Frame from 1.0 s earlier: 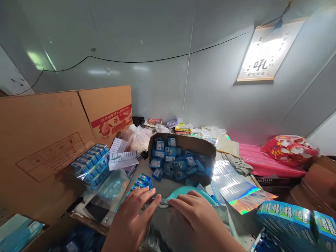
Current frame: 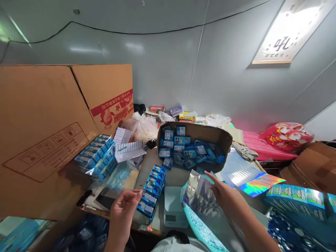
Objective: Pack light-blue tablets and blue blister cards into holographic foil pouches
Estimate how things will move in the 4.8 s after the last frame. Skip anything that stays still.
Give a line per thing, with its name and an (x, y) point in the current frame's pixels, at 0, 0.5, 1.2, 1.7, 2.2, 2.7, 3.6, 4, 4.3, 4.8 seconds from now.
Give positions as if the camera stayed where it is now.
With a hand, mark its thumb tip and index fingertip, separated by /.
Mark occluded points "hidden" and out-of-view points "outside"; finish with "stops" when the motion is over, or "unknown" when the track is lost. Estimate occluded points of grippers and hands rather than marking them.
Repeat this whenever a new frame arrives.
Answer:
holographic sticker sheet: (209, 210) (204, 197) (204, 197) (204, 197) (202, 196) (200, 197) (216, 218) (222, 219) stops
small holographic sticker: (142, 192) (151, 194) (154, 187) (153, 189) stops
small holographic sticker: hidden hidden hidden hidden hidden hidden (211, 213) (162, 194) (165, 183) (160, 177)
left hand: (139, 193)/(136, 198) (148, 190)/(144, 190) (152, 182)/(150, 185) (150, 180)/(146, 176) (146, 183)/(141, 177) (172, 203)/(170, 195) (197, 217)/(201, 214) (163, 192)/(155, 191) (163, 181)/(160, 182) (158, 172)/(156, 174)
right hand: (215, 186)/(206, 173) (159, 188)/(159, 177) (159, 190)/(163, 186) (159, 188)/(163, 196) (208, 180)/(207, 178) (209, 185)/(207, 189) (234, 195)/(234, 204) (219, 194)/(213, 189) (174, 186)/(171, 177) (165, 176)/(164, 179)

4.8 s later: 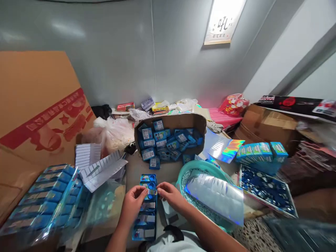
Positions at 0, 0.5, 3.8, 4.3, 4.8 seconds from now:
holographic sticker sheet: (215, 197) (215, 197) (226, 231) (218, 209) (215, 201)
left hand: (148, 189)/(146, 190) (149, 189)/(147, 191) (194, 233)/(199, 213) (200, 235)/(204, 230) (156, 199)/(149, 201)

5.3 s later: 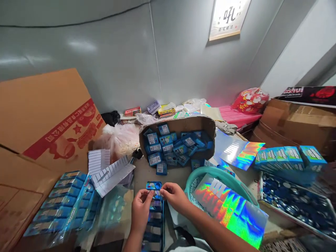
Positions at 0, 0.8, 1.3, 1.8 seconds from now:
holographic sticker sheet: (230, 209) (230, 209) (218, 201) (228, 209)
right hand: (160, 192)/(161, 195) (161, 190)/(164, 186) (226, 192)/(223, 182) (238, 203)/(232, 191)

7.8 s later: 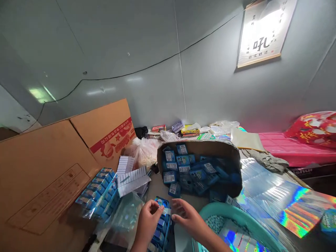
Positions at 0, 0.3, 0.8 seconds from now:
small holographic sticker: (166, 211) (166, 201) (165, 200)
left hand: (163, 204)/(160, 209) (163, 195)/(161, 200) (161, 196)/(162, 191)
right hand: (174, 215)/(173, 205) (169, 200)/(171, 205) (167, 200)/(170, 201)

